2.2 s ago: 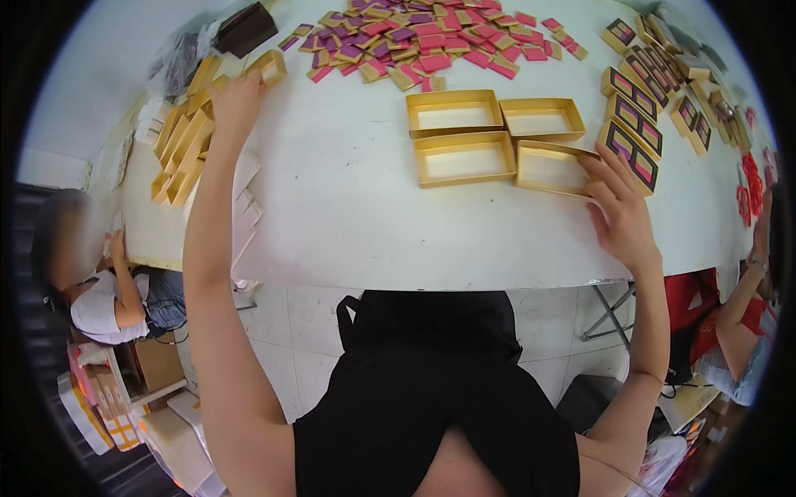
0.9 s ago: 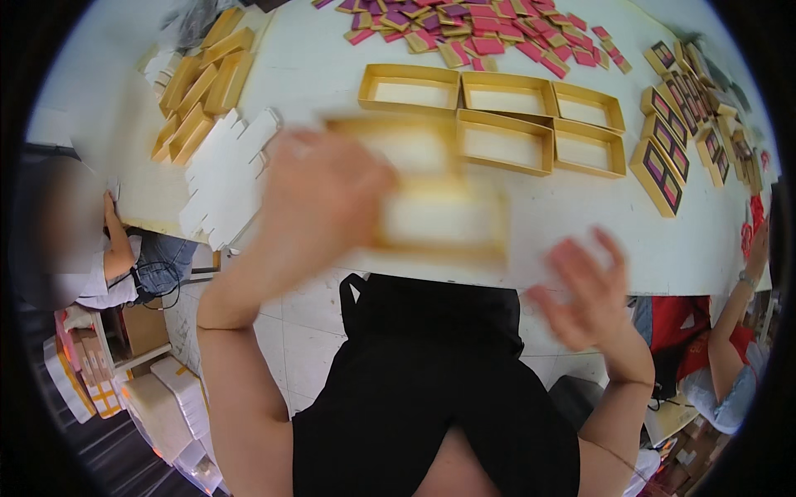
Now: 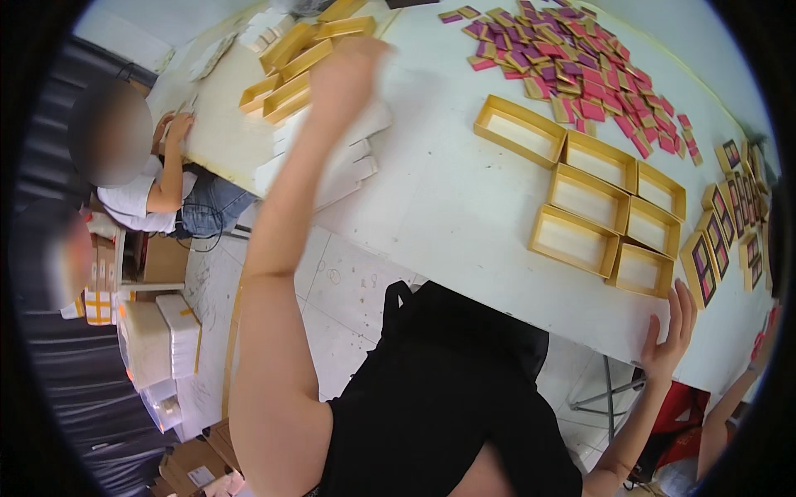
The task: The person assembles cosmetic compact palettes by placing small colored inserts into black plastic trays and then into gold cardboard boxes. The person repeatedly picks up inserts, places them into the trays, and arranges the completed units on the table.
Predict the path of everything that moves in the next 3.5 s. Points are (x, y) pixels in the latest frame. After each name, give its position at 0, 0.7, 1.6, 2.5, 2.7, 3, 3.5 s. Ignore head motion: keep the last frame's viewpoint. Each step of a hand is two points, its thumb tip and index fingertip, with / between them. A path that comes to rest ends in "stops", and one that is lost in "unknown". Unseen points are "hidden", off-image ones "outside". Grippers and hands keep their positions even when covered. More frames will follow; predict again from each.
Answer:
gold cardboard box: hidden (448, 121) (533, 286) (638, 303) stops
gold cardboard box: hidden (346, 141) (413, 163) (570, 286) stops
gold cardboard box: hidden (473, 195) (502, 196) stops
left hand: (375, 73)/(388, 59) (437, 144)/(448, 137) (509, 329)/(523, 319) (537, 311)/(545, 302) (437, 167)/(457, 152) (260, 75)/(250, 67) (249, 112)/(250, 104)
right hand: (662, 316)/(672, 288) (660, 312)/(668, 289) (553, 342)/(562, 313) (644, 330)/(654, 307) (656, 339)/(682, 315) (668, 332)/(687, 312) (666, 333)/(683, 317)

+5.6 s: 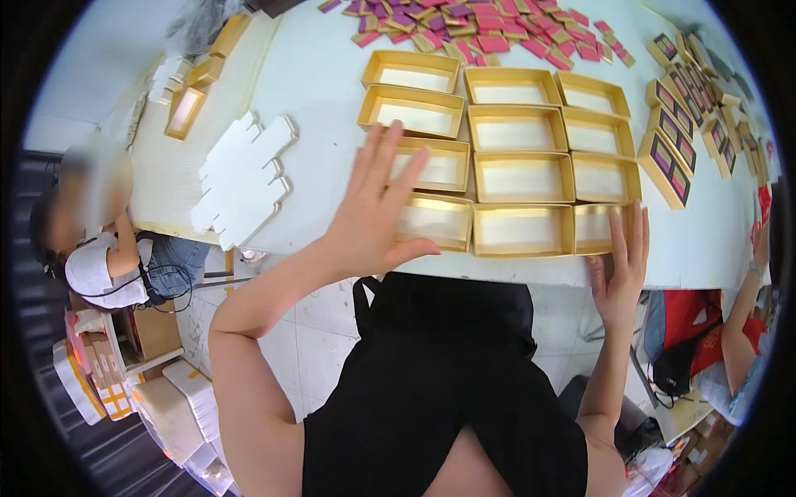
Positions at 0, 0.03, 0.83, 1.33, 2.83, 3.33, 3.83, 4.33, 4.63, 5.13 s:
stack of black plastic trays: outside outside outside outside (527, 68) (534, 69) (536, 63) (532, 49) (549, 96) (543, 92)
black plastic tray: hidden hidden hidden hidden (601, 87) (620, 88) stops
black plastic tray: hidden hidden hidden hidden hidden hidden (636, 67) (594, 125) (606, 129) (602, 123)
left hand: (434, 253)/(428, 159) (439, 247)/(434, 154) (288, 5)/outside outside (540, 37)/(546, 45) (554, 43)/(552, 46) (552, 35)/(552, 42) (549, 13)/(557, 22) (569, 67)/(568, 75) (561, 60)/(562, 71)
right hand: (594, 250)/(616, 208) (595, 247)/(617, 206) (605, 265)/(632, 213) (646, 257)/(683, 220) (606, 84)/(603, 76) (593, 64)/(592, 44) (648, 98)/(633, 60) (616, 136)/(607, 96) (620, 130)/(619, 107) (627, 141)/(618, 121)

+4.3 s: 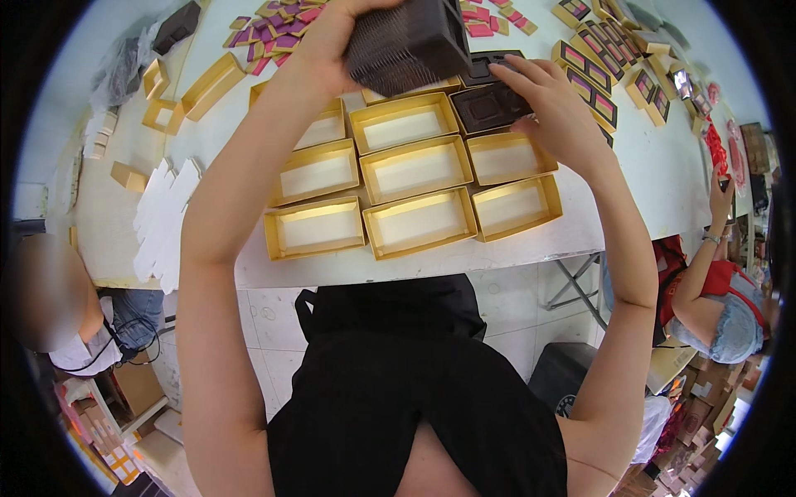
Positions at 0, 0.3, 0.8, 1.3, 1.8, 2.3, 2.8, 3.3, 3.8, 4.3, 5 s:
gold cardboard box: (495, 124) (495, 124) (503, 120) (506, 113) (509, 102) (516, 106) (514, 99) stops
gold cardboard box: (510, 157) (510, 157) (510, 157) (510, 157) (510, 157) (510, 157) (510, 157) (510, 157) (507, 163) (501, 159) (505, 138)
stack of black plastic trays: (408, 45) (432, 88) (428, 85) (431, 88) (434, 86) (441, 88) (429, 130) (450, 110) (451, 112) (436, 107) (456, 104)
black plastic tray: (491, 106) (508, 106) (501, 101) (502, 94) (505, 87) (514, 93) (509, 86) stops
black plastic tray: hidden hidden hidden hidden hidden hidden (533, 148) (510, 161) (508, 150) (501, 146) (505, 131)
left hand: (410, 6)/(429, 10) (440, 54)/(447, 62) (432, 49)/(441, 59) (435, 53)/(443, 59) (438, 54)/(448, 60) (463, 72)/(465, 62) (413, 80)/(439, 79) (443, 72)/(462, 75) (448, 76)/(467, 73) (429, 72)/(444, 67) (477, 86)/(476, 65)
right hand: (519, 111)/(501, 73) (525, 104)/(521, 81) (533, 113)/(519, 96) (530, 97)/(525, 89) (531, 84)/(536, 87) (506, 82)/(508, 70) (566, 138)/(540, 105) (541, 175)/(507, 121) (541, 166)/(527, 141) (520, 180)/(529, 145) (506, 128)/(507, 79)

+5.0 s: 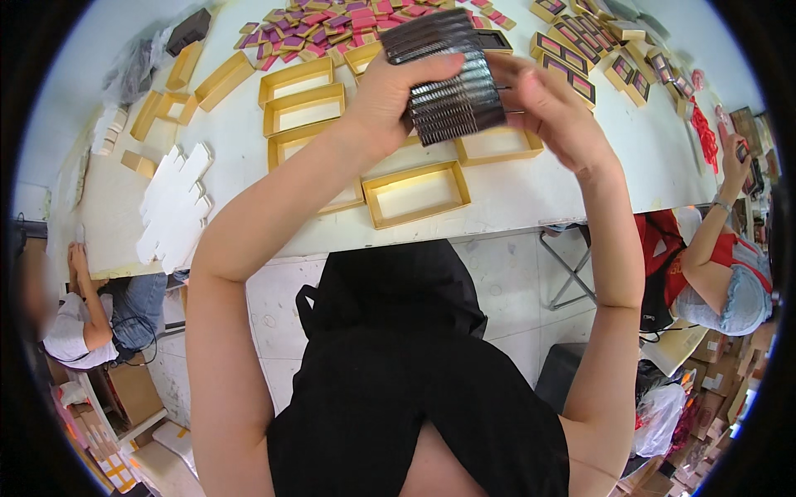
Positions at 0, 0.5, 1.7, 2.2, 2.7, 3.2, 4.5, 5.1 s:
gold cardboard box: (498, 144) (498, 144) (494, 161) (499, 152) stops
stack of black plastic trays: (443, 77) (434, 100) (451, 102) (408, 53) (336, 33) (339, 32) (367, 37) (317, 60)
black plastic tray: (495, 89) (515, 137) (497, 153) (504, 150) stops
black plastic tray: hidden hidden hidden (455, 44) (379, 59) (389, 59) (404, 57) (400, 40)
left hand: (457, 56)/(457, 45) (432, 63)/(447, 65) (451, 63)/(470, 70) (417, 27)/(409, 10) (314, 1)/(326, 3) (311, 4)/(324, 3) (342, 6)/(351, 9) (298, 17)/(322, 9)
right hand: (486, 91)/(487, 60) (539, 153)/(517, 112) (521, 126)/(523, 121) (460, 37)/(454, 31) (409, 59)/(383, 38) (382, 49)/(381, 44) (435, 52)/(406, 24) (468, 40)/(447, 9)

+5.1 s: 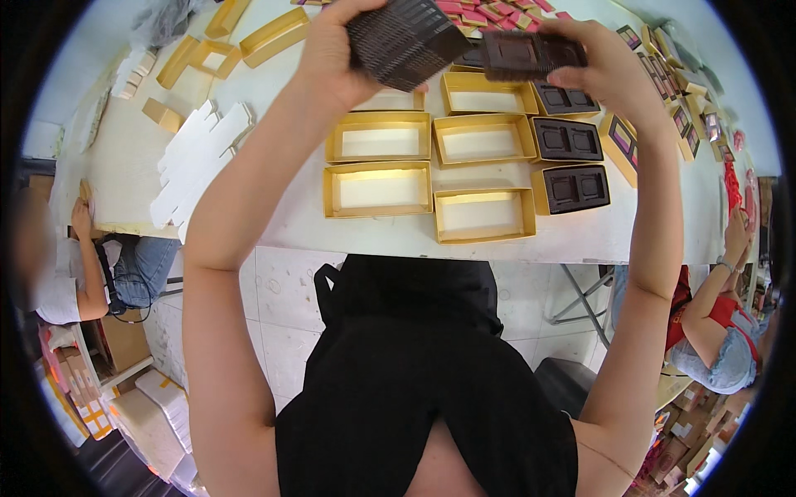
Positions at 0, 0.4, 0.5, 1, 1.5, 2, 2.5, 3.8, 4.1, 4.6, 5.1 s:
stack of black plastic trays: (405, 41) (439, 41) (440, 42) (444, 40) (432, 39) (435, 36) (434, 37) (408, 105) (416, 105) (398, 98) (408, 94)
black plastic tray: (532, 56) (494, 88) (494, 88) (491, 88) (493, 89) (490, 91) (490, 87) stops
black plastic tray: hidden hidden hidden hidden hidden hidden hidden (499, 130) (487, 142) (504, 125) (481, 136)
left hand: outside (432, 6)/(439, 5) (432, 6)/(439, 4) (435, 4)/(443, 3) (419, 0)/(429, 1) (422, 1)/(431, 0) outside (370, 62)/(418, 64) (387, 62)/(418, 59) (367, 56)/(399, 46) (374, 49)/(399, 42)
right hand: (563, 61)/(546, 21) (523, 100)/(503, 57) (525, 99)/(504, 60) (520, 97)/(504, 59) (533, 97)/(526, 81) (549, 103)/(532, 91) (534, 92)/(531, 84) (533, 137)/(508, 99) (518, 150)/(498, 109) (547, 132)/(529, 95) (518, 145)/(504, 121)

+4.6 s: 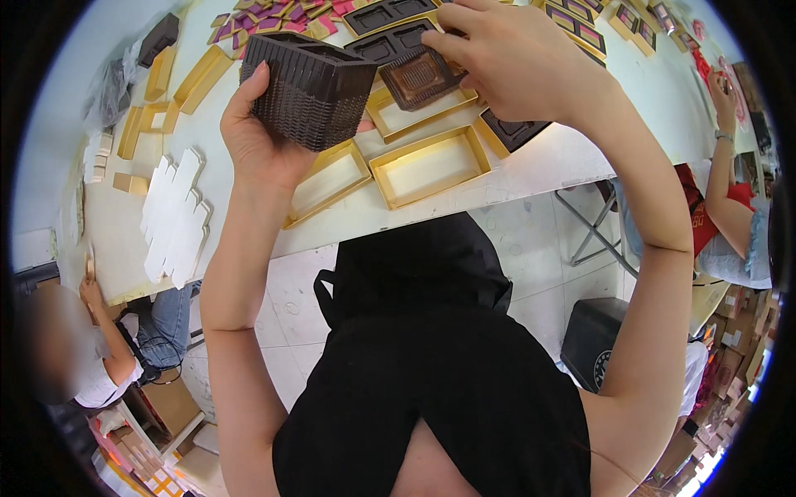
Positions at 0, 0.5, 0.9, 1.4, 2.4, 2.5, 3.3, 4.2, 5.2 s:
gold cardboard box: (420, 112) (417, 110) (416, 113) (417, 106) (421, 91) stops
gold cardboard box: (429, 166) (429, 166) (429, 166) (429, 166) (432, 165) (432, 165) (440, 146) (440, 133) (454, 134)
stack of black plastic trays: (311, 89) (321, 83) (318, 84) (326, 98) (335, 194) (332, 194) (327, 182) (251, 163) (226, 90)
black plastic tray: (425, 76) (413, 96) (411, 100) (413, 94) (418, 83) stops
black plastic tray: hidden hidden hidden (440, 73) (428, 158) (428, 158) (437, 138) (439, 128) (456, 129)
left hand: (263, 66)/(298, 44) (270, 56)/(300, 40) (278, 60)/(301, 45) (303, 87)/(293, 47) (269, 186)/(307, 142) (269, 187)/(306, 142) (251, 190)/(298, 123) (192, 176)/(212, 127) (196, 81)/(209, 73)
right hand: (472, 65)/(436, 37) (452, 91)/(429, 73) (470, 99)/(433, 83) (412, 59)/(394, 19) (443, 193)/(427, 162) (440, 199)/(428, 162) (476, 162)/(441, 137) (427, 165)/(393, 124) (288, 58)/(265, 44)

